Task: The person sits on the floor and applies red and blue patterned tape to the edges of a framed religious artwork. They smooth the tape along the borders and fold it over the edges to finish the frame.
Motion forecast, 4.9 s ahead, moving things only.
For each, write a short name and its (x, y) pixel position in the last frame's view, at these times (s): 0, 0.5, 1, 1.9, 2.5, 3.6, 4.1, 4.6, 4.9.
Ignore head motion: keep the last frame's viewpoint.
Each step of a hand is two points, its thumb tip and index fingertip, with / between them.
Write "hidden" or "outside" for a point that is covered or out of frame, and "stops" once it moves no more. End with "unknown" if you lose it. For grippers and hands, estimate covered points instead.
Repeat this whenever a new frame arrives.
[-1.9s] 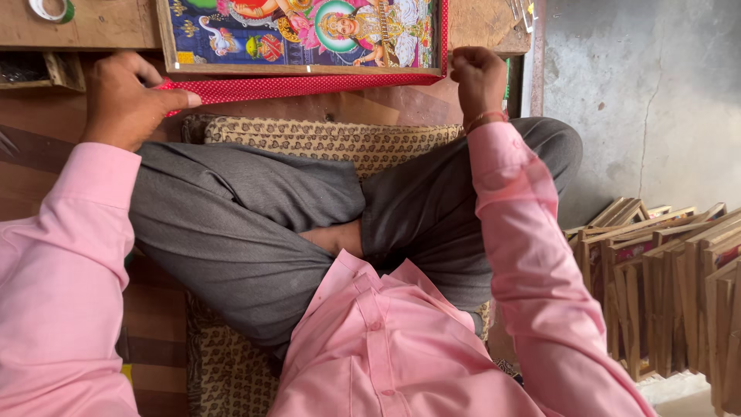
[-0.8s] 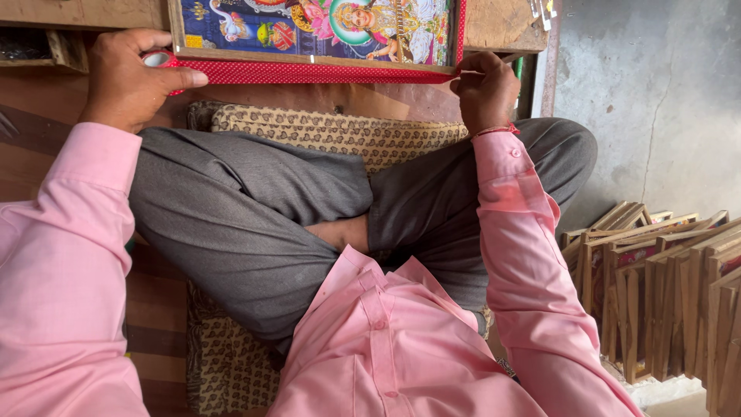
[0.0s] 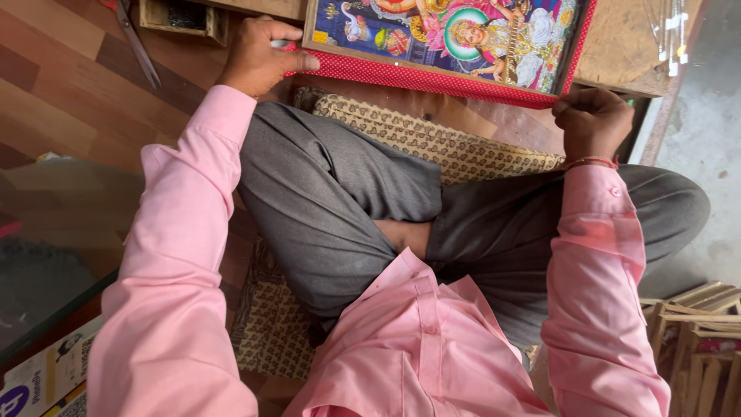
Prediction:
framed religious picture: (446, 37) (454, 41) (455, 44) (451, 48) (441, 43) (456, 39) (458, 17) (492, 19) (568, 44)
red polka-dot tape roll: (285, 52) (289, 52) (290, 50) (290, 50) (290, 62) (307, 69) (302, 76) (338, 152) (427, 253)
left hand: (315, 64)/(299, 34) (314, 47)/(311, 37) (313, 44)/(310, 37) (314, 44)/(308, 36) (311, 51)/(307, 42) (323, 55)/(325, 49) (323, 54)/(321, 51) (356, 124)/(353, 131) (381, 76)/outside
right hand: (564, 105)/(566, 97) (563, 101)/(572, 100) (565, 101)/(573, 98) (565, 100)/(573, 97) (569, 89)/(582, 85) (345, 113)/(337, 53) (462, 76)/(449, 71) (500, 97)/(505, 83) (595, 144)/(645, 100)

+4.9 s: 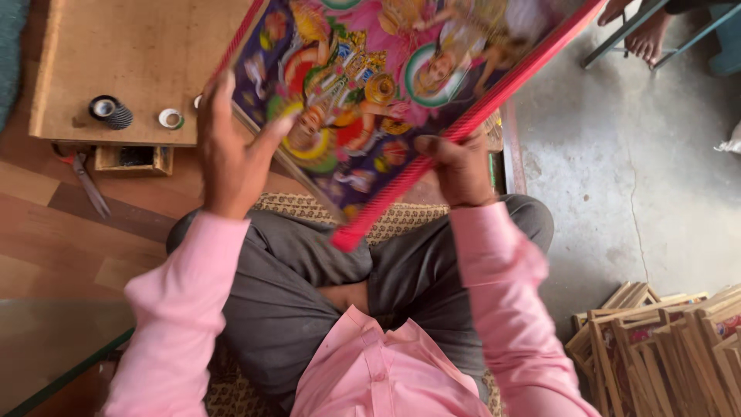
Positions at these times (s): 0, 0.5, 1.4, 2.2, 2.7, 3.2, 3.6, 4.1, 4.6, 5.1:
framed religious picture: (388, 87) (313, 109) (370, 152) (370, 156) (359, 169) (352, 168) (351, 167) (343, 163) (368, 167) (378, 159)
red polka-dot tape roll: (345, 239) (406, 204) (519, 142) (526, 150) (518, 160) (518, 163) (516, 162) (509, 165) (511, 171) (518, 155)
left hand: (284, 123)/(228, 77) (350, 152)/(349, 148) (373, 121)/(359, 127) (370, 114)/(348, 120) (363, 112)/(346, 97) (242, 93)/(241, 94) (229, 107)/(220, 108) (234, 102)/(230, 98) (240, 111)/(233, 103) (245, 93)/(238, 95)
right hand: (422, 135)/(436, 105) (413, 125)/(398, 94) (386, 151)/(391, 125) (407, 122)/(420, 124) (366, 172)/(361, 145) (365, 177)/(359, 147) (364, 172)/(359, 144) (340, 176)/(336, 146) (286, 164)/(271, 141) (287, 145)/(279, 130)

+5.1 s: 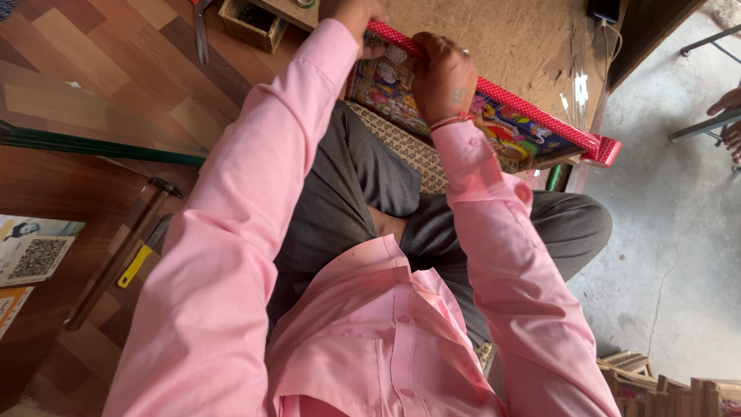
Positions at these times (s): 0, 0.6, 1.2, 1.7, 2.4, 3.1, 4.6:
framed religious picture: (472, 114) (480, 110) (449, 109) (455, 111) (462, 107) (457, 109) (488, 57)
red polka-dot tape roll: (606, 152) (620, 140) (595, 168) (607, 173) (601, 167) (584, 167) hidden
left hand: (383, 13)/(376, 13) (411, 41)/(414, 28) (507, 143)/(536, 110) (506, 131)/(540, 113) (575, 147)/(583, 141) (586, 152)/(586, 152) unknown
right hand: (414, 56)/(416, 39) (414, 63)/(428, 28) (586, 130)/(582, 144) (598, 134)/(594, 145) (627, 146)/(603, 142) (616, 147)/(595, 149) (599, 79)/(609, 72)

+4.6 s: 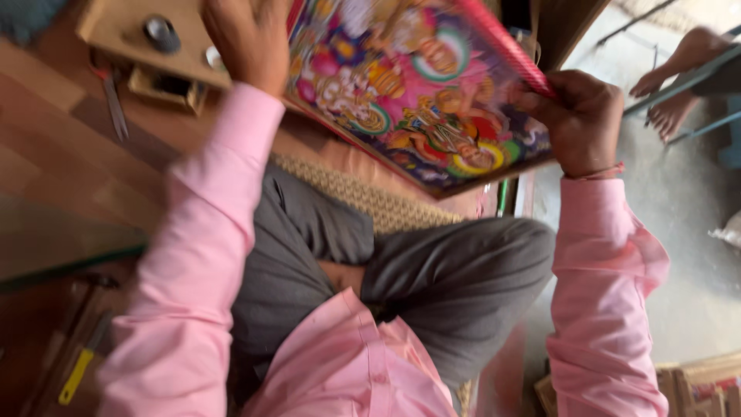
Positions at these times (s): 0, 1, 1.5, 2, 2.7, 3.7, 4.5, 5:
framed religious picture: (411, 93) (400, 69) (396, 91) (392, 97) (378, 97) (389, 105) (388, 105) (402, 102)
red polka-dot tape roll: hidden (434, 165) (439, 155) (412, 152) (291, 105) (300, 107) (295, 109) (316, 134)
right hand: (519, 101)/(527, 92) (453, 139)/(442, 144) (460, 131)/(444, 136) (449, 134)/(442, 137) (451, 143)/(453, 134) (444, 147)/(451, 146) (447, 143)/(452, 138) (466, 140)/(471, 143)

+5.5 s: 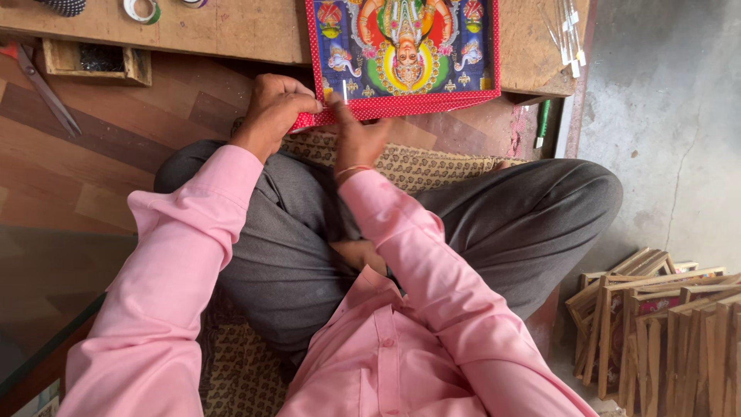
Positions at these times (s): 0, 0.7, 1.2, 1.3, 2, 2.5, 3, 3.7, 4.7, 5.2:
framed religious picture: (405, 49) (403, 25) (412, 22) (414, 21) outside outside (420, 31) (417, 34) (417, 34) (431, 22)
red polka-dot tape roll: (301, 120) (313, 123) (315, 128) (315, 129) (335, 127) (333, 131) (320, 122) (324, 123) outside (212, 23)
left hand: (317, 104)/(316, 103) (326, 104)/(322, 102) (335, 109)/(332, 107) (338, 108)/(334, 106) (335, 94)/(334, 91) (340, 102)/(338, 97) (345, 102)/(349, 100) (347, 99)/(352, 100) outside (355, 54)/(357, 68)
right hand: (338, 96)/(368, 97) (553, 31)/(559, 28) (542, 41)/(546, 40) (544, 43)/(550, 43) (561, 43)/(567, 42) (518, 49)/(530, 36) (358, 127)/(361, 110) (354, 123)/(352, 103) (512, 28)/(519, 14) (343, 87)/(361, 57)

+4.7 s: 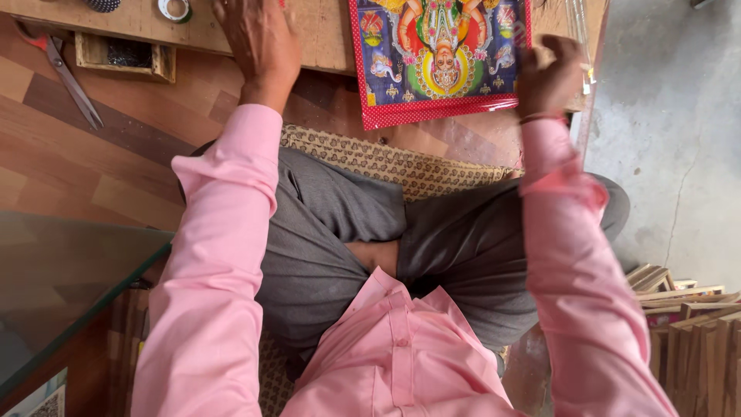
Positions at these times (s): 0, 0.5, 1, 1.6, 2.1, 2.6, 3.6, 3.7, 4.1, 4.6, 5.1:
framed religious picture: (440, 52) (458, 45) (458, 30) (514, 24) (451, 83) (435, 124) (482, 170) (464, 169) (454, 164) (461, 188) (440, 159)
red polka-dot tape roll: (281, 3) (229, 54) stops
left hand: (292, 11)/outside (379, 71)/(379, 84) (388, 109)/(390, 107) (384, 123)/(347, 82) (345, 104)/(337, 76) (380, 133)/(375, 118) (533, 75)/(497, 79) (530, 67)/(493, 69) (524, 51)/(484, 47) (539, 54)/(510, 39) (534, 51)/(508, 27)
right hand: (528, 53)/(536, 40) (367, 102)/(387, 75) (496, 122)/(486, 108) (542, 162)/(570, 101) (643, 136)/(633, 97) (510, 128)/(487, 76) (674, 88)/(664, 91) (679, 83)/(672, 89) (667, 77)/(656, 92) (560, 158)/(588, 141) (551, 167)/(570, 151)

